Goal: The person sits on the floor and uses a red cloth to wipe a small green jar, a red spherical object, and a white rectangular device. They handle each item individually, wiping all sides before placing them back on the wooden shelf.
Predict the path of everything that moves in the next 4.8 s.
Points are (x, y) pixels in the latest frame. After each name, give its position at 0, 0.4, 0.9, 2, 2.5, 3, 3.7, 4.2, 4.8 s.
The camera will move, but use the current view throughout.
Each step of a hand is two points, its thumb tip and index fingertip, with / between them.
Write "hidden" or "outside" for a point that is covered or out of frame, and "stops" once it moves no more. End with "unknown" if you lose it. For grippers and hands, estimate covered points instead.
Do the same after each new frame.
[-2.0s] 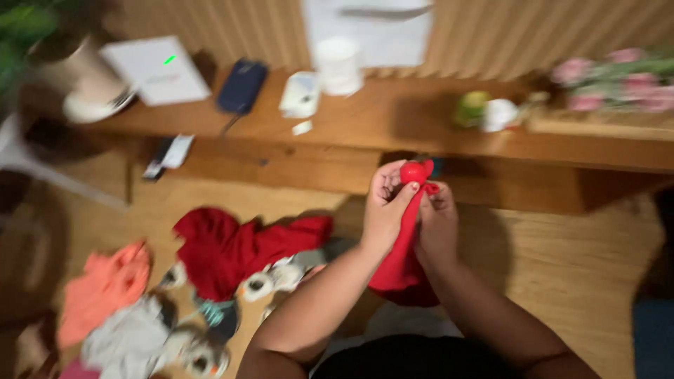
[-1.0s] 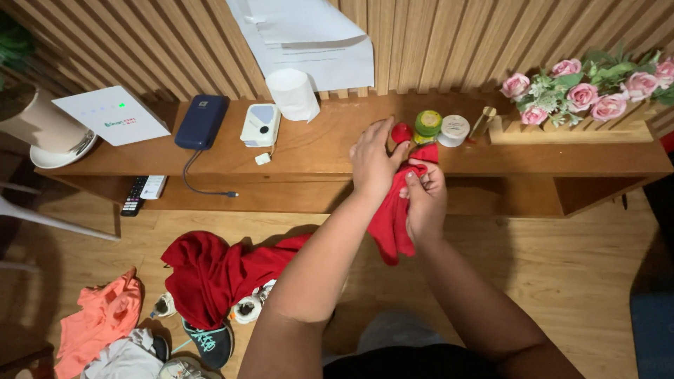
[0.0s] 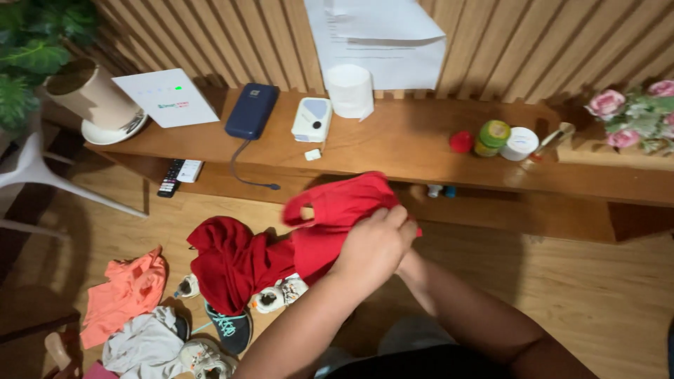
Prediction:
red cloth: (332, 216) (358, 238) (394, 223) outside outside outside outside outside (283, 312)
white tissue roll: (350, 91) (350, 91) (347, 83) outside outside outside outside outside (215, 298)
left hand: (412, 234)/(411, 228) (402, 157)/(397, 137) (372, 89)/(317, 63) outside outside outside outside outside (224, 313)/(191, 266)
right hand: (388, 206)/(399, 195) (381, 205)/(391, 190) (417, 190)/(420, 170) outside outside/(197, 371) outside outside outside (272, 258)/(251, 236)

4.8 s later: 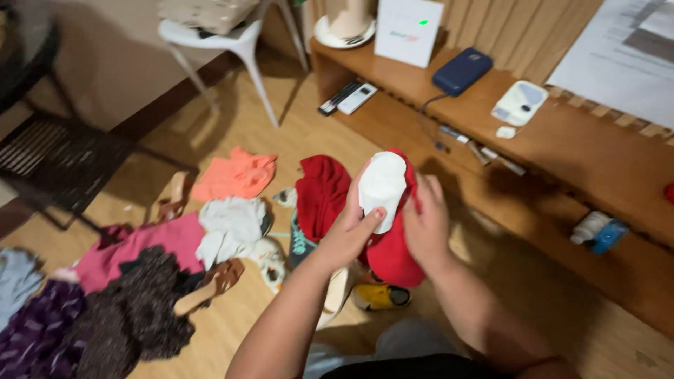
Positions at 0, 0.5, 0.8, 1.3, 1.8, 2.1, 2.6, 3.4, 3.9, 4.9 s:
red cloth: (395, 244) (480, 204) (510, 212) (545, 221) (518, 255) (509, 258) (491, 236) (478, 190) (431, 240) (370, 309)
white tissue roll: (381, 189) (489, 129) (573, 113) (650, 153) (657, 174) (673, 177) (657, 174) stops
white rectangular device: (519, 103) (519, 103) (519, 103) (519, 103) (519, 103) (519, 103) (519, 103) (501, 120) (431, 172) (335, 242)
left hand: (382, 205)/(369, 158) (499, 155)/(471, 117) (580, 128)/(562, 94) (640, 158)/(645, 140) (650, 192)/(629, 173) outside/(633, 181) (605, 175)/(582, 157) (510, 135)/(498, 92) (423, 163)/(434, 144) (324, 229)/(323, 203)
right hand: (411, 196)/(407, 168) (495, 171)/(512, 134) (533, 188)/(555, 158) (602, 192)/(635, 180) (570, 234)/(593, 227) (562, 237)/(583, 231) (541, 205)/(562, 197) (509, 147)/(525, 135) (440, 222)/(439, 195) (372, 272)/(369, 234)

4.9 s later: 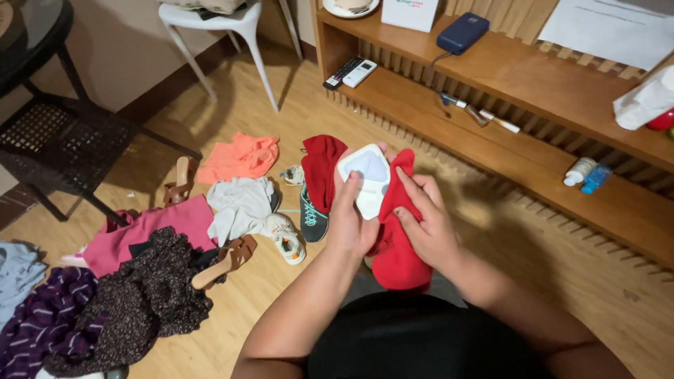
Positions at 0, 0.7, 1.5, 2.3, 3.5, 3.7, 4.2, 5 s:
red cloth: (400, 237) (395, 242) (384, 234) (387, 233) (393, 232) (382, 239) (375, 236) (381, 235)
white rectangular device: (365, 179) (339, 179) (351, 185) (356, 199) (383, 190) (342, 199) (345, 199) (355, 207)
left hand: (356, 167)/(350, 147) (301, 162)/(333, 141) (324, 172)/(352, 149) (393, 236)/(355, 156) (334, 206)/(322, 149) (312, 195)/(325, 157) (325, 191)/(343, 154) (381, 222)/(344, 155)
right hand: (400, 205)/(397, 168) (393, 217)/(374, 195) (381, 214)/(358, 188) (385, 223)/(361, 203) (410, 201)/(411, 176) (381, 235)/(368, 216) (374, 223)/(371, 198) (381, 210)/(359, 184)

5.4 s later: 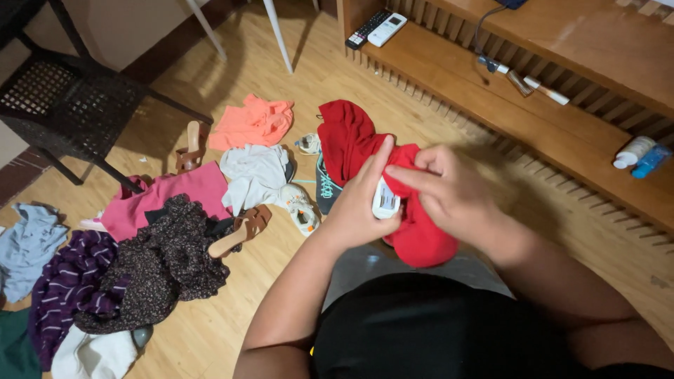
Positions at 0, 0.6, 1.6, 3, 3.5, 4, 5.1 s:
red cloth: (419, 216) (408, 226) (403, 193) (399, 209) (391, 212) (379, 212) (375, 202)
white rectangular device: (385, 198) (363, 183) hidden (371, 177) (361, 174) (333, 168) (344, 166)
left hand: (399, 213)/(391, 134) (370, 183)/(367, 130) (396, 194)/(391, 156) (385, 194)/(377, 143) (383, 184)/(368, 134) (286, 157)/(325, 125) (316, 142)/(335, 140)
right hand: (424, 183)/(392, 172) (416, 203)/(400, 185) (404, 196)/(373, 186) (412, 190)/(383, 170) (399, 186)/(378, 156) (382, 212)/(355, 193) (374, 169)/(346, 165)

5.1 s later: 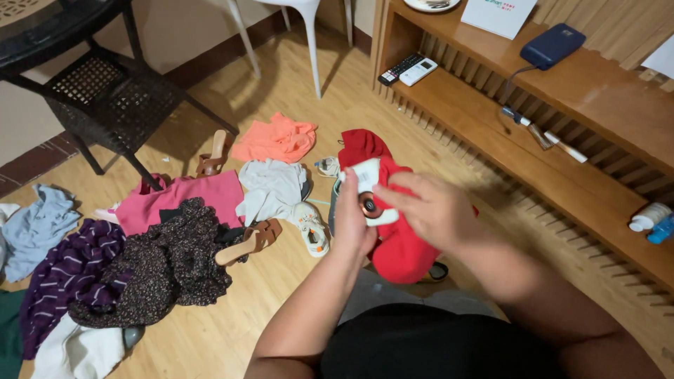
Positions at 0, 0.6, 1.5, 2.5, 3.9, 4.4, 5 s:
red cloth: (400, 232) (390, 238) (398, 232) (391, 231) (394, 242) (404, 246) (420, 232)
white rectangular device: (371, 193) (375, 198) (380, 192) (369, 182) (369, 188) (381, 198) (395, 204)
left hand: (348, 167)/(364, 167) (350, 174)/(370, 164) (366, 172)/(385, 173) (345, 178)/(373, 163) (343, 172)/(368, 159) (358, 178)/(381, 174) (418, 231)/(400, 173)
right hand: (402, 200)/(377, 192) (406, 224)/(394, 196) (398, 223)/(381, 197) (391, 239)/(370, 214) (399, 236)/(375, 215) (406, 226)/(380, 203) (435, 194)/(407, 179)

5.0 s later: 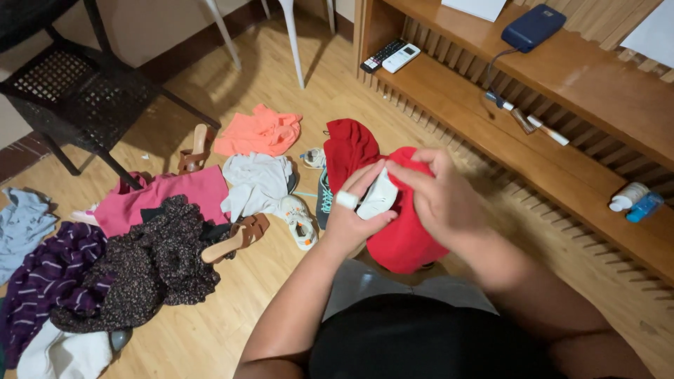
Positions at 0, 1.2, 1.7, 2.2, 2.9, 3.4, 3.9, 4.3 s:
red cloth: (404, 221) (389, 242) (381, 223) (388, 239) (378, 227) (378, 193) (386, 226) (416, 239)
white rectangular device: (377, 194) (366, 187) (357, 188) (366, 190) (358, 167) (348, 116) (370, 127) (387, 157)
left hand: (401, 220)/(381, 162) (344, 171)/(346, 157) (333, 166)/(352, 155) (341, 167)/(357, 158) (340, 147)/(337, 141) (327, 99)/(329, 99) (364, 128)/(331, 109) (389, 175)/(368, 108)
right hand: (418, 182)/(389, 167) (402, 212)/(394, 176) (394, 227)/(371, 209) (399, 203)/(375, 183) (384, 210)/(392, 171) (377, 161)/(366, 129) (382, 177)/(378, 145) (405, 219)/(405, 174)

